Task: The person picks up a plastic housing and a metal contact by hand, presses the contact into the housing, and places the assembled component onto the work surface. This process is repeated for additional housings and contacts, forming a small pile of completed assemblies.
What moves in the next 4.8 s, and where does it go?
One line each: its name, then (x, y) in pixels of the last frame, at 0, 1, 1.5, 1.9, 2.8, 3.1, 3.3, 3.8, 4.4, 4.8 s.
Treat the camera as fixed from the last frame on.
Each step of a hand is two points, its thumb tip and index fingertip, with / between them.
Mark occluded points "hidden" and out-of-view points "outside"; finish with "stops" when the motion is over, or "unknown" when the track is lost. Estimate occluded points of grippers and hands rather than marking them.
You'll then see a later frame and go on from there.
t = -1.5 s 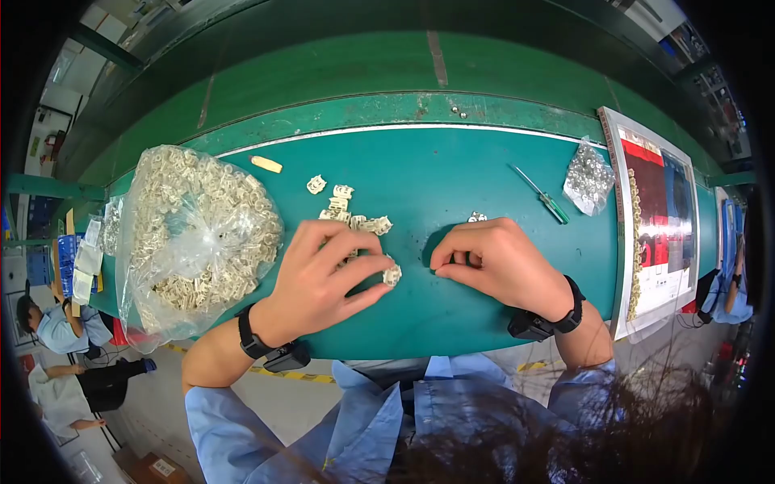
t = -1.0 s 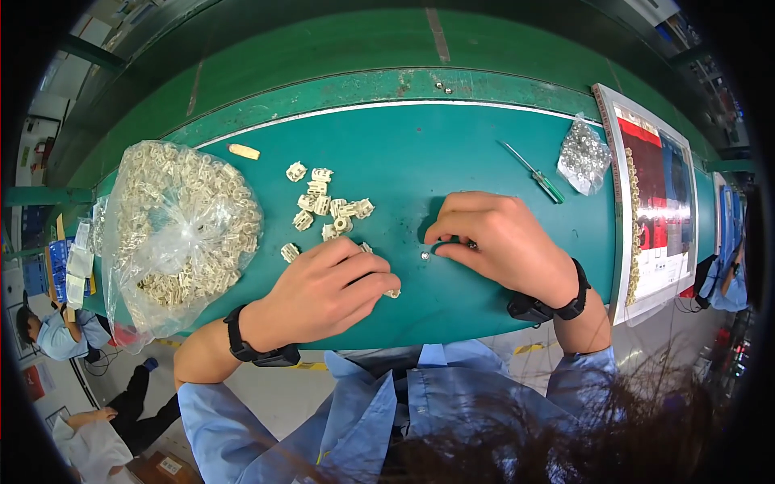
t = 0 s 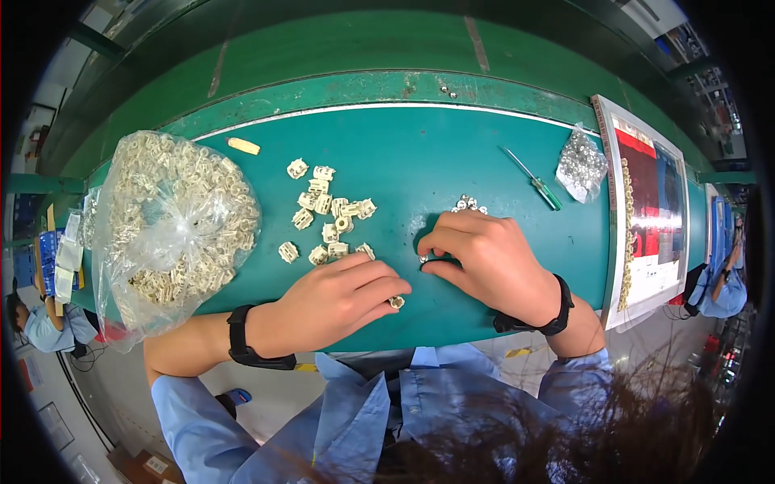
small round metal contact: (424, 259) (401, 307) (400, 309) (399, 308) (399, 310) hidden hidden hidden hidden (405, 288)
left hand: (391, 311)/(400, 295) (388, 317)/(393, 300) (384, 319)/(391, 300) (382, 321)/(391, 301) (379, 322)/(390, 299) (381, 320)/(390, 297) (380, 319)/(391, 297) (381, 316)/(390, 294) (377, 309)/(389, 290) (369, 302)/(385, 287)
right hand: (430, 267)/(430, 256) (420, 313)/(409, 298) (424, 315)/(410, 298) (424, 317)/(410, 297) (430, 312)/(419, 296) (423, 322)/(401, 306) (422, 319)/(401, 302) (418, 315)/(401, 302) (429, 298)/(417, 281) (424, 298)/(418, 280)

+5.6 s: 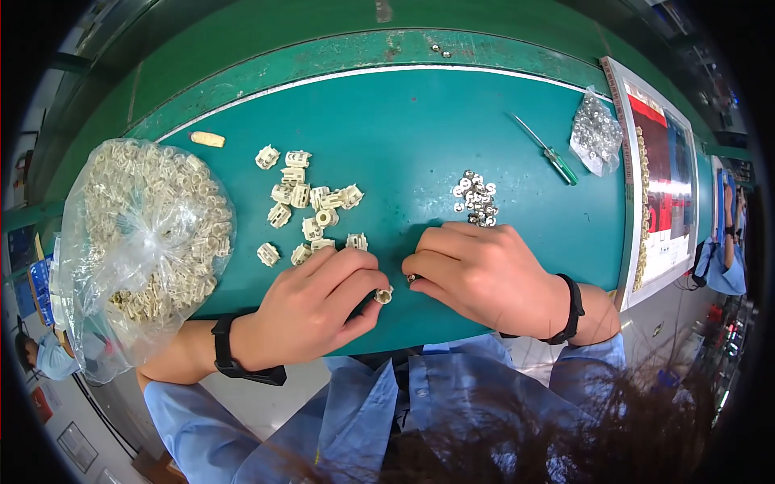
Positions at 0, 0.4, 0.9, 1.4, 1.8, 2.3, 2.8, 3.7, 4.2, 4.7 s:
cream plastic housing: (383, 295) (386, 296) (389, 298) (390, 299) (390, 299) (402, 331) stops
cream plastic housing: (356, 243) (356, 243) (356, 243) (356, 243) (356, 243) (356, 243) (356, 243) (372, 281) (370, 283) (369, 287)
small round metal contact: (412, 278) (403, 286) (390, 296) (393, 298) (393, 299) hidden hidden hidden hidden hidden
small round metal contact: hidden hidden hidden hidden hidden hidden (489, 246) (422, 261) stops
left hand: (365, 301)/(379, 286) (374, 303)/(379, 288) (381, 306)/(386, 286) (383, 305)/(391, 286) (381, 305)/(388, 286) (378, 334)/(395, 318) (380, 315)/(398, 280) (377, 300)/(390, 281) (371, 305)/(389, 286) (370, 304)/(390, 288)
right hand: (420, 285)/(414, 272) (421, 289)/(416, 279) (410, 305)/(402, 292) (415, 305)/(404, 291) (415, 305)/(402, 290) (502, 247)/(496, 230) (485, 257)/(479, 247) (440, 269)/(436, 248) (455, 266)/(451, 248) (451, 258)/(449, 247)

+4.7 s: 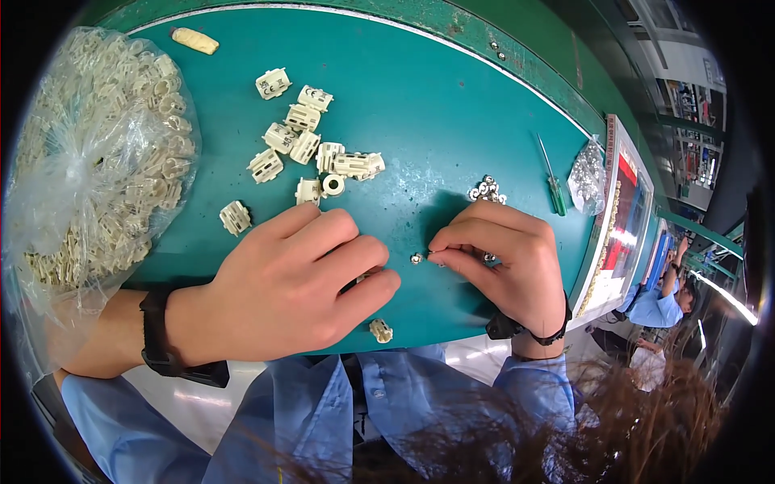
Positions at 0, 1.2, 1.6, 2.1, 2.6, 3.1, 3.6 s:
cream plastic housing: (361, 280) (371, 286) (371, 289) stops
left hand: (343, 296)/(372, 281) (342, 307)/(376, 290) (344, 310)/(375, 297) (345, 314)/(374, 303) stops
right hand: (438, 258)/(441, 247) (443, 253)/(435, 242) (444, 247)/(438, 230) (445, 245)/(442, 236) (451, 246)/(449, 239) (447, 245)/(440, 236) (443, 255)/(447, 229)

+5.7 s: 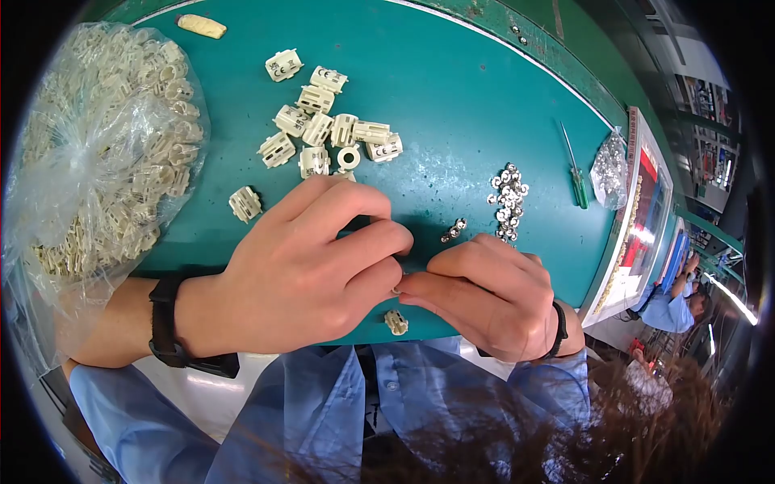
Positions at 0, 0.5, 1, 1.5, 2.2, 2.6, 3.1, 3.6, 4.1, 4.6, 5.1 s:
cream plastic housing: (395, 292) (397, 316) stops
cream plastic housing: hidden (339, 195) (348, 213) (358, 233) (376, 280) (375, 270) (383, 279) (384, 278) (391, 304) stops
cream plastic housing: (296, 208) (296, 208) (296, 208) (296, 208) (296, 208) (296, 208) (296, 208) (296, 208) (296, 208) (301, 207) (392, 272)
cream plastic housing: (372, 132) (372, 132) (380, 94) stops
small round metal contact: (444, 238) (441, 238) (437, 239) (433, 247) (428, 258) (426, 265) (382, 276) hidden hidden hidden hidden
left hand: (370, 296)/(376, 272) (371, 319)/(384, 295) (332, 223)/(352, 165) (338, 237)/(352, 218) (365, 292)/(377, 269) (360, 285)/(367, 262) (361, 282)/(369, 260) (359, 282)/(372, 259) (353, 312)/(387, 284) (270, 233)/(275, 207) (360, 278)/(387, 262)
right hand: (416, 303)/(412, 282) (463, 253)/(464, 229) (445, 247)/(446, 234) (440, 248)/(443, 236) (437, 267)/(438, 250) (434, 273)/(438, 254) (423, 296)/(405, 268) (408, 290)/(407, 272) (464, 269)/(466, 249) (460, 266)/(465, 250) (450, 272)/(454, 253)

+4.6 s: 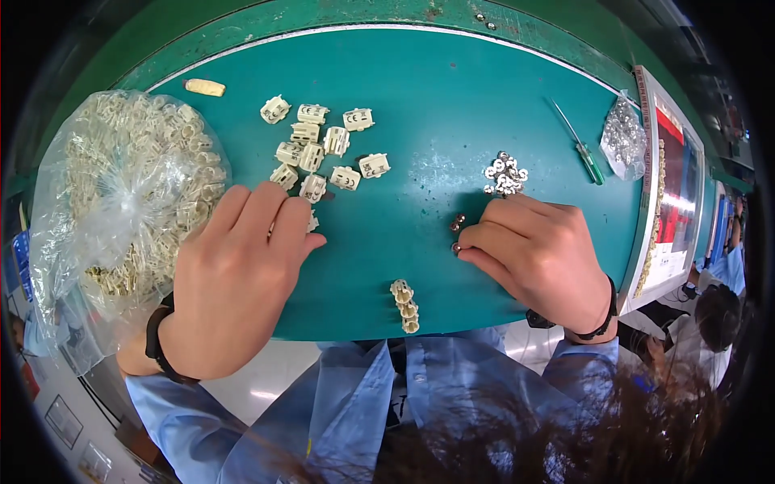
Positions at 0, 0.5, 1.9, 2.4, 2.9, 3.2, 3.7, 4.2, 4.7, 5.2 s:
cream plastic housing: (310, 223) (398, 270) (409, 290) stops
cream plastic housing: (345, 178) (345, 178) (345, 178) (350, 184) (385, 234) (404, 261) (403, 265) (408, 264) (410, 282) (410, 282)
cream plastic housing: (374, 166) (374, 166) (374, 166) (374, 166) (374, 166) (374, 166) (374, 166) (374, 166) (374, 166) (389, 210)
small round metal contact: (454, 226) (454, 226) (451, 229) (448, 239) (444, 243) (429, 250) (402, 263) hidden hidden hidden
left hand: (292, 247)/(289, 226) (376, 280)/(393, 262) (374, 301)/(398, 278) (324, 206)/(325, 172) (362, 257)/(384, 243) (388, 274)/(400, 249) (390, 277)/(396, 252) (390, 276)/(402, 250) (375, 252)/(420, 220) (383, 247)/(405, 224)
right hand: (473, 259)/(472, 243) (463, 266)/(460, 248) (467, 236)/(463, 219) (461, 246)/(458, 231) (459, 249)/(451, 234) (440, 266)/(432, 253) (425, 273)/(416, 254) (439, 264)/(433, 248) (470, 231)/(467, 212) (461, 236)/(462, 219)

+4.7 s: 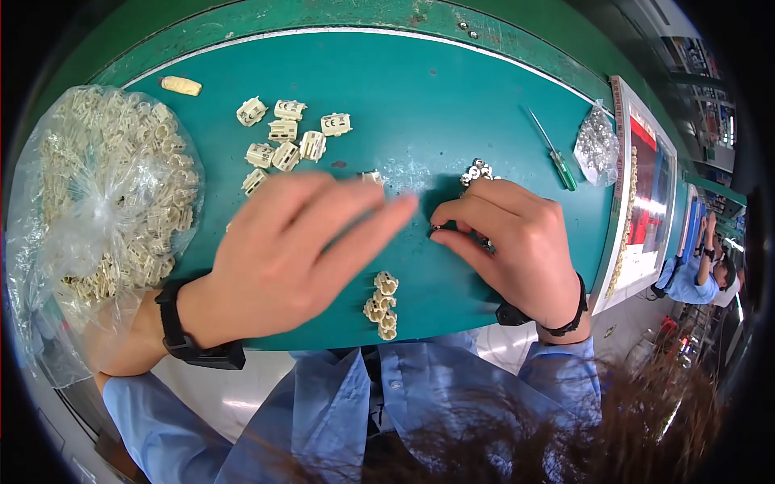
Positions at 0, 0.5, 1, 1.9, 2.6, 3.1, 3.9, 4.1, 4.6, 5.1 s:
cream plastic housing: (372, 179) (376, 221) (380, 258) (379, 257) (382, 277) stops
cream plastic housing: (291, 200) (291, 200) (291, 200) (291, 200) (291, 200) (291, 200) (291, 200) (291, 200) (291, 200) (324, 224)
small round metal contact: (434, 229) (428, 232) (381, 258) hidden hidden hidden hidden hidden hidden hidden
small round metal contact: hidden hidden hidden hidden (463, 195) (463, 195) (435, 207) (432, 208) (432, 208) hidden
small round metal contact: hidden hidden hidden hidden hidden hidden hidden (446, 206) (456, 230) hidden
left hand: (351, 258)/(399, 226) (359, 253)/(382, 230) (364, 265)/(377, 239) (357, 270)/(374, 245) (335, 262)/(374, 233) (336, 243)/(367, 217) (272, 255)/(270, 212) (271, 254)/(269, 214) (254, 265)/(244, 215) (308, 245)/(311, 214)
right hand: (445, 236)/(444, 218) (437, 241)/(438, 225) (398, 269)/(394, 251) (448, 224)/(450, 202) (472, 186)/(472, 175) (473, 183)/(479, 171) (451, 206)/(447, 192) (455, 211)/(451, 198) (472, 228)/(471, 210) (435, 229)/(436, 212)

